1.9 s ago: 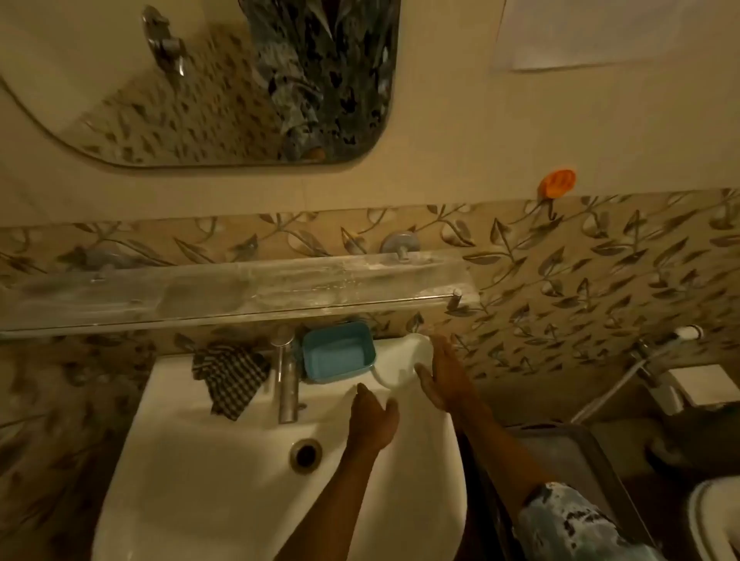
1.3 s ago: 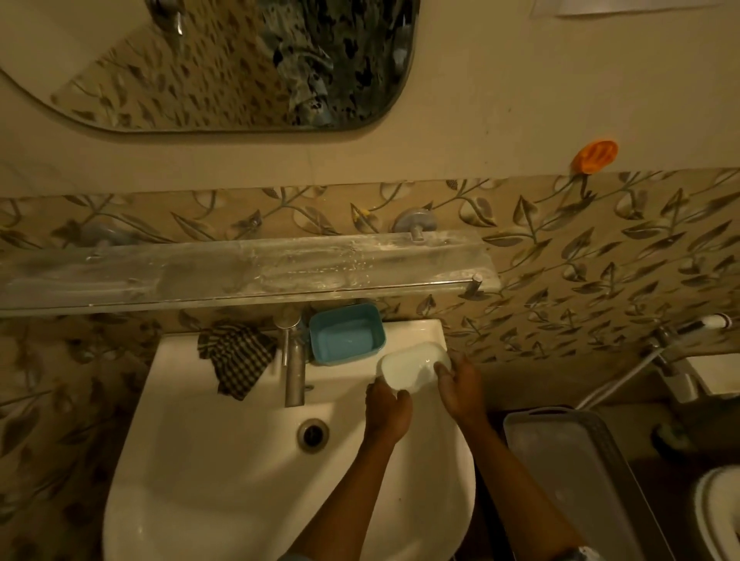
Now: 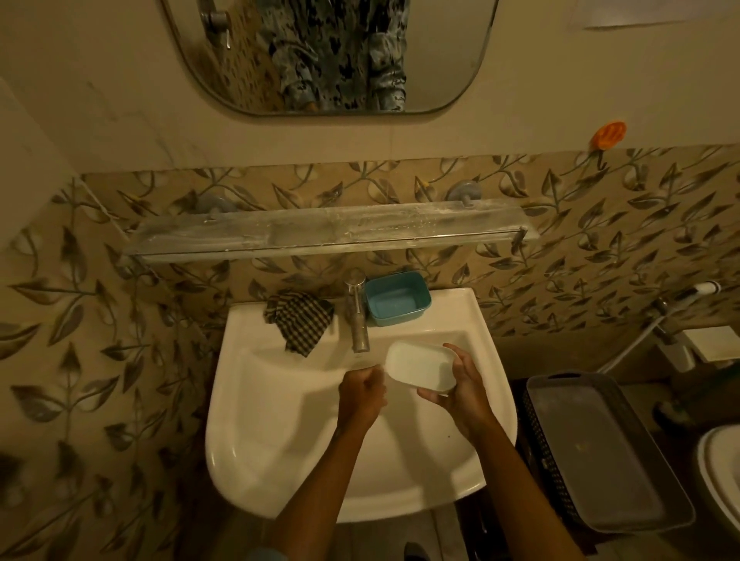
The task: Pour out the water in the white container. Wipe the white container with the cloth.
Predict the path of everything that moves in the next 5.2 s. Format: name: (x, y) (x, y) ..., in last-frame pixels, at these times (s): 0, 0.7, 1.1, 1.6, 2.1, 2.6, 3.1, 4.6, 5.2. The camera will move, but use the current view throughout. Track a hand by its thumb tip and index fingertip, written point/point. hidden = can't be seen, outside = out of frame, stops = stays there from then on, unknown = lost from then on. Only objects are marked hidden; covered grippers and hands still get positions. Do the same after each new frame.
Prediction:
white soap container: (421, 367) (423, 348) (424, 334) (416, 353) (420, 349) (420, 366) (428, 367) (442, 379) (429, 389)
checkered cloth: (301, 320) (301, 320) (301, 320) (301, 320) (301, 320) (301, 320) (303, 312) (439, 397) (395, 376)
left hand: (377, 370)/(386, 383) (317, 409)/(327, 421) (328, 411)/(336, 422) (336, 407)/(341, 418) (334, 398)/(342, 405) (335, 390)/(343, 399) (318, 330)/(313, 292) (435, 395)/(445, 394) (406, 389)/(404, 362)
right hand: (446, 357)/(441, 345) (451, 337)/(445, 320) (448, 327)/(438, 308) (427, 351)/(419, 340) (428, 355)/(423, 343) (424, 355)/(419, 348) (459, 362)/(436, 355) (441, 351)/(417, 346) (437, 362)/(420, 345)

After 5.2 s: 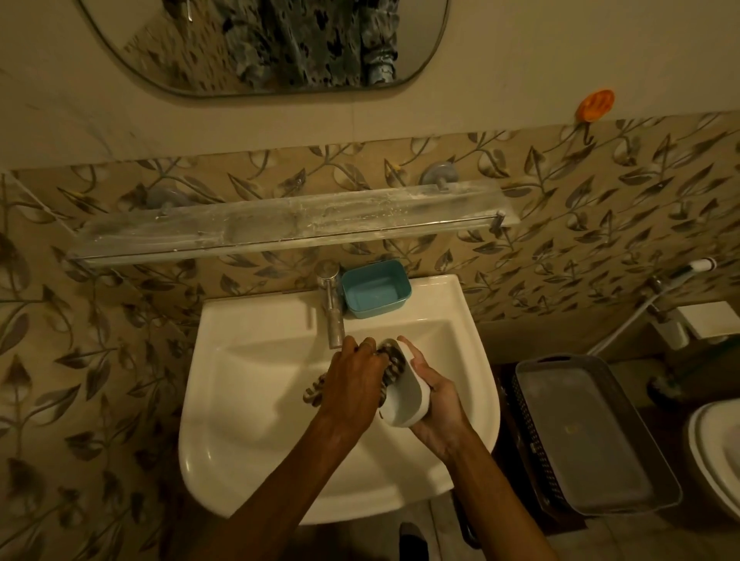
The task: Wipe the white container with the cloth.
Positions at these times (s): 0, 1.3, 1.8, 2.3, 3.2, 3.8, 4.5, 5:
white soap container: (404, 387) (413, 355) (409, 363) (408, 385) (410, 359) (409, 378) (418, 380) (427, 368)
checkered cloth: (372, 372) (407, 377) (397, 409) (355, 365) (389, 402) (389, 371) (397, 381) (381, 373)
left hand: (381, 387)/(379, 358) (397, 341)/(401, 334) (406, 395)/(409, 396) (355, 390)/(374, 366) (381, 370)/(405, 379) (389, 337)/(409, 347) (406, 339)/(407, 353) (370, 353)/(367, 333)
right hand: (411, 360)/(395, 341) (417, 339)/(409, 308) (408, 341)/(395, 316) (405, 357)/(388, 343) (416, 352)/(407, 316) (413, 374)/(409, 331) (419, 375)/(413, 328) (422, 353)/(427, 328)

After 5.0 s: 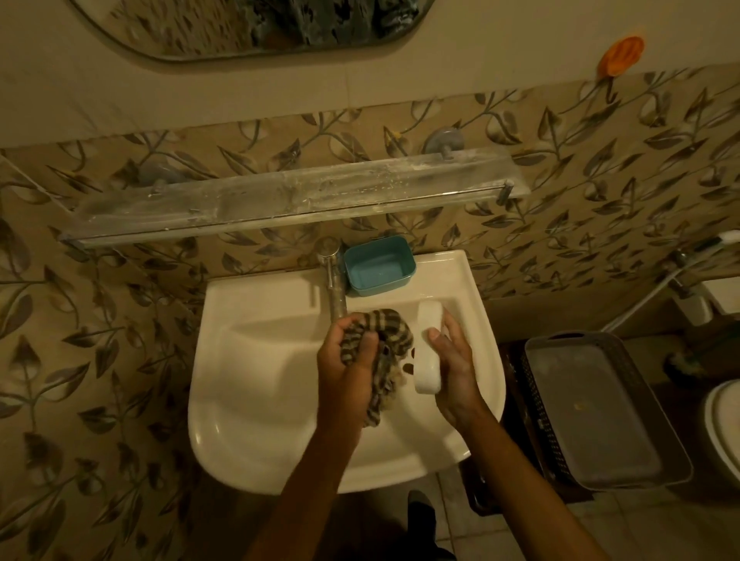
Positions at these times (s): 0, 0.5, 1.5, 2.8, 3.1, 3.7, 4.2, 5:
white soap container: (429, 347) (423, 371) (410, 354) (388, 377) (402, 338) (392, 362) (377, 377) (380, 385)
checkered cloth: (379, 353) (401, 369) (385, 315) (338, 372) (364, 378) (355, 382) (339, 371) (342, 353)
left hand: (368, 332)/(365, 313) (417, 374)/(404, 332) (390, 315)/(384, 282) (348, 356)/(340, 327) (364, 352)/(344, 319) (359, 360)/(344, 332) (344, 356)/(335, 322) (351, 343)/(344, 308)
right hand: (423, 332)/(430, 306) (420, 336)/(409, 333) (407, 323)/(410, 313) (386, 345)/(387, 340) (410, 308)/(416, 305) (405, 298)/(413, 311) (359, 338)/(356, 323) (366, 340)/(376, 330)

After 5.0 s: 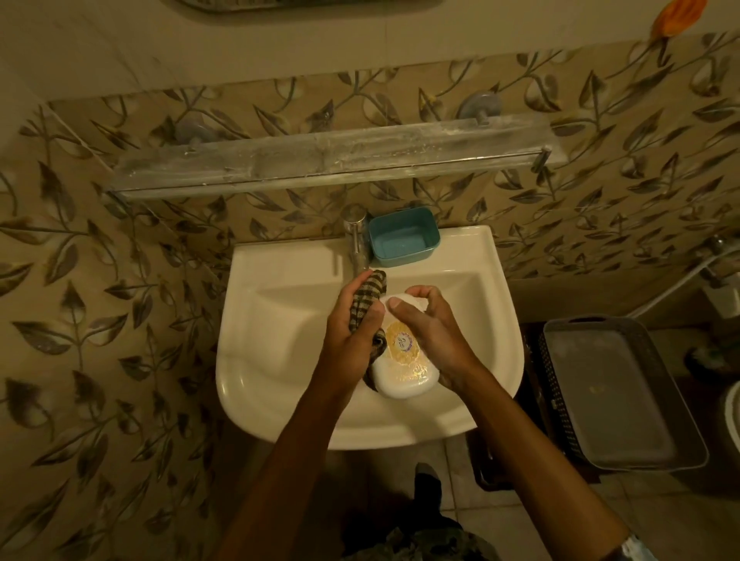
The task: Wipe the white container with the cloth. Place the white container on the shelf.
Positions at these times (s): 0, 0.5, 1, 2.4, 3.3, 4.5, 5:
white soap container: (404, 346) (403, 330) (416, 317) (403, 310) (403, 295) (413, 324) (410, 308)
checkered cloth: (368, 312) (363, 336) (375, 343) (398, 332) (391, 329) (379, 294) (298, 263)
left hand: (377, 303)/(372, 270) (366, 319)/(354, 287) (375, 316)/(365, 282) (419, 372)/(440, 327) (424, 308)/(419, 278) (398, 291)/(409, 260) (288, 245)/(291, 249)
right hand: (391, 301)/(401, 294) (400, 307)/(403, 295) (411, 293)/(414, 288) (430, 304)/(394, 299) (430, 307)/(389, 303) (419, 306)/(391, 292) (424, 296)/(411, 277)

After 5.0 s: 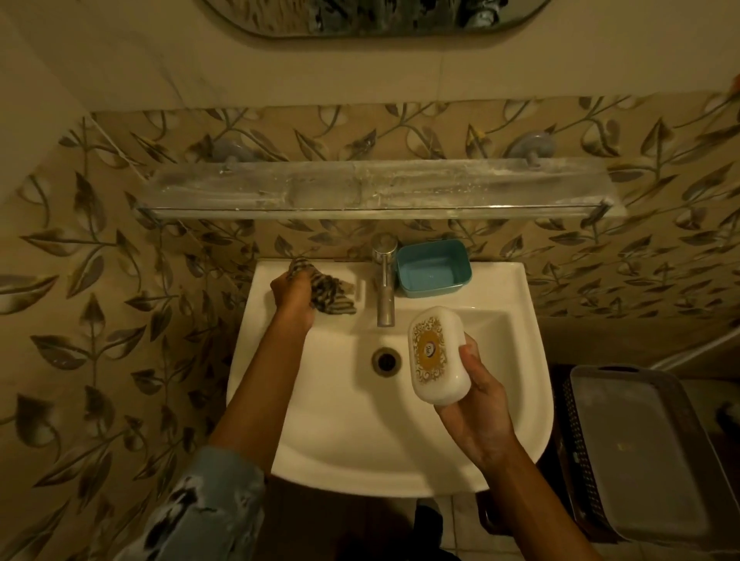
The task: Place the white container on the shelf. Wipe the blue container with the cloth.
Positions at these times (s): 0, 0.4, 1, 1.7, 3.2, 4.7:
white soap container: (438, 355) (434, 348) (361, 283) (311, 157) (323, 182) (323, 182)
checkered cloth: (323, 289) (334, 273) (334, 273) (334, 273) (342, 276) (431, 324)
blue plastic container: (432, 268) (432, 268) hidden hidden (442, 280) (445, 372)
left hand: (314, 270)/(316, 273) (332, 288)/(325, 281) (349, 304)/(330, 247) (294, 177)/(268, 141) (329, 293)/(323, 273) (438, 354)/(433, 292)
right hand: (457, 348)/(442, 322) (446, 346)/(435, 324) (358, 323)/(374, 249) (344, 185)/(366, 141) (448, 298)/(444, 283) (471, 344)/(418, 339)

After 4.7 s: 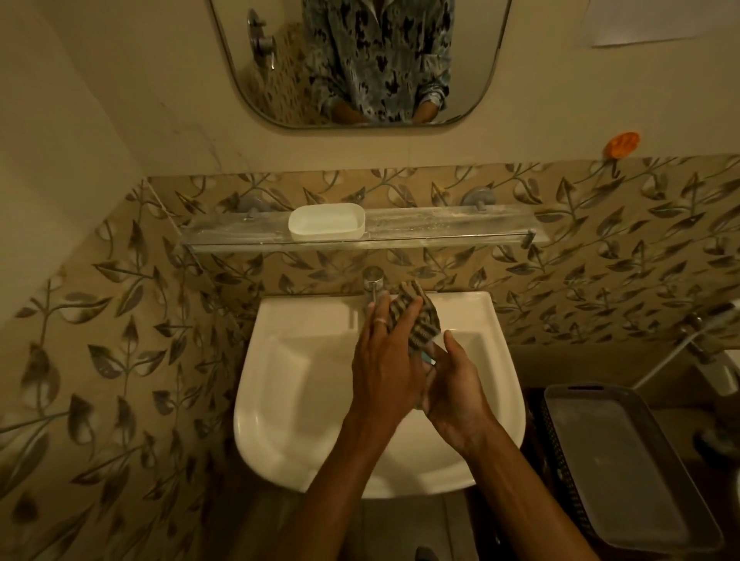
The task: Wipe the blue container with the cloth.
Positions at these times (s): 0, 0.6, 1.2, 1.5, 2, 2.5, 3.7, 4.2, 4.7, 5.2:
checkered cloth: (413, 319) (411, 345) (405, 397) (335, 370) (401, 323) (409, 350) (420, 349) (376, 357) (385, 353) (379, 331)
blue plastic container: (425, 353) (418, 366) (418, 334) (420, 338) (412, 365) hidden hidden (435, 355) (433, 368) (429, 359)
left hand: (420, 344)/(413, 295) (411, 374)/(411, 319) (390, 422)/(414, 376) (330, 375)/(321, 334) (395, 332)/(390, 299) (410, 366)/(404, 321) (424, 370)/(425, 327) (375, 330)/(380, 328) (384, 332)/(386, 317) (391, 336)/(388, 306)
right hand: (443, 332)/(404, 333) (447, 329)/(399, 328) (451, 309)/(416, 309) (428, 330)/(419, 325) (408, 352)/(394, 348) (413, 362)/(397, 358) (421, 362)/(410, 359) (458, 330)/(444, 332) (466, 334)/(449, 353) (488, 324)/(458, 349)

